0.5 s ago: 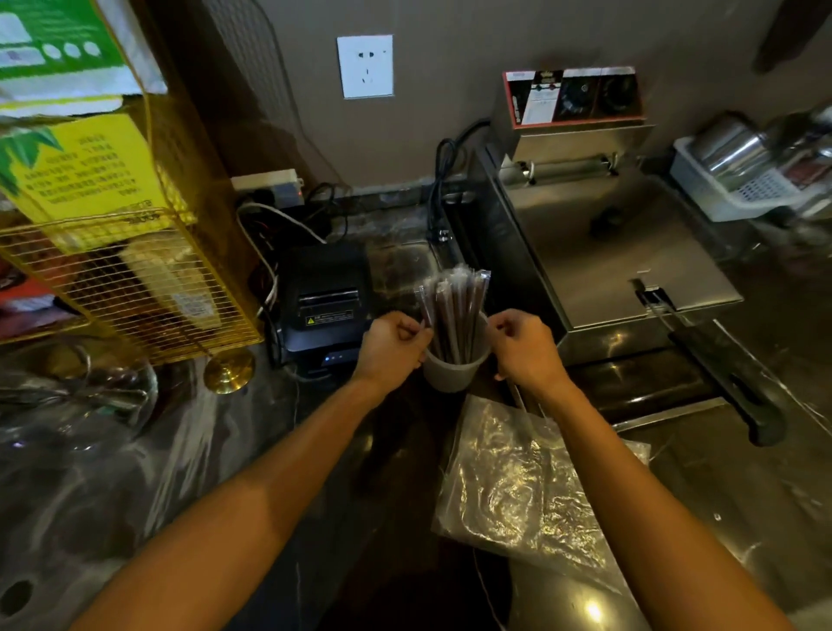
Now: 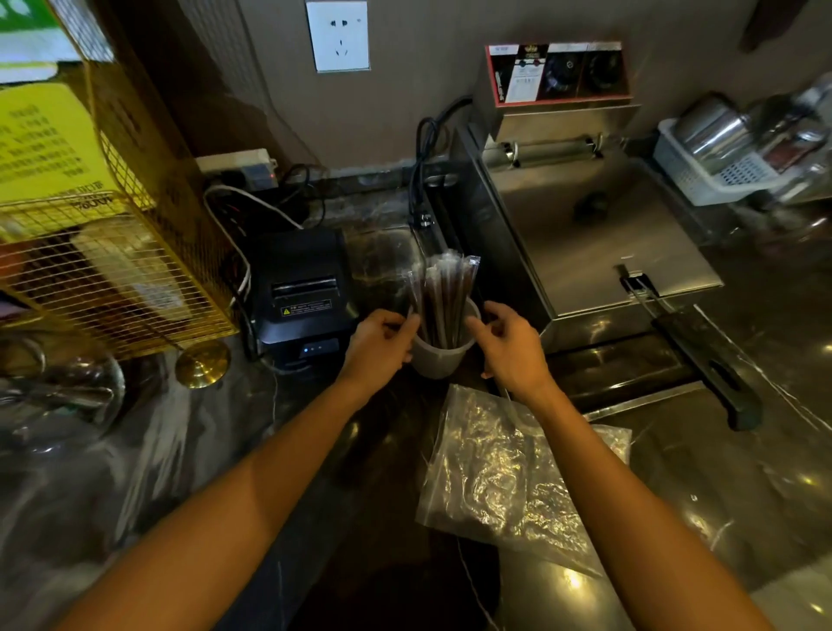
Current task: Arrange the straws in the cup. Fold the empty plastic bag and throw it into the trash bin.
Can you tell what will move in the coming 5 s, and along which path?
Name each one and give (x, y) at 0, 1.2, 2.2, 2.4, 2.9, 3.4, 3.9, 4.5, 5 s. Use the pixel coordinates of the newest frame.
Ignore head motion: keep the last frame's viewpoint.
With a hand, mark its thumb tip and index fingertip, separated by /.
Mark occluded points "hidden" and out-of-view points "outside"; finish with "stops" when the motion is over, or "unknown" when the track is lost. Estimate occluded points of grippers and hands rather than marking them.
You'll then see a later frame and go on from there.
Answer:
clear plastic bag: (517, 476) (520, 473) (460, 508) (465, 534) (459, 510) (439, 537) (469, 493) (462, 508) (446, 501)
left hand: (411, 316)/(407, 324) (383, 418)/(392, 396) (391, 483)/(390, 452) (405, 510)/(404, 432) (406, 494)/(412, 486) (431, 492)/(443, 450) (426, 522)/(378, 426) (422, 500)/(434, 482) (399, 504)/(414, 469)
right hand: (475, 319)/(480, 304) (562, 527)/(531, 524) (538, 498)/(539, 481) (550, 501)/(559, 457) (542, 510)/(538, 501) (491, 550)/(490, 536) (513, 533)/(497, 520) (505, 526)/(485, 523) (488, 513)/(476, 499)

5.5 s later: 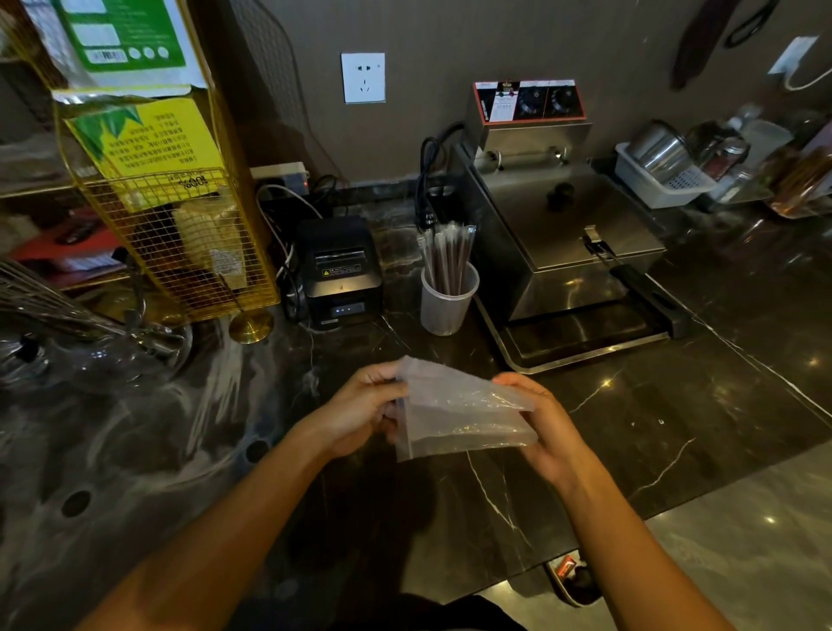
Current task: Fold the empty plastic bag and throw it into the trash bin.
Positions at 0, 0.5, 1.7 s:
clear plastic bag: (458, 410) (448, 414) (727, 587)
left hand: (410, 385)/(432, 373) (400, 396)/(413, 406) (688, 583)/(681, 562)
right hand: (495, 393)/(486, 385) (496, 404)/(471, 408) (765, 627)/(767, 627)

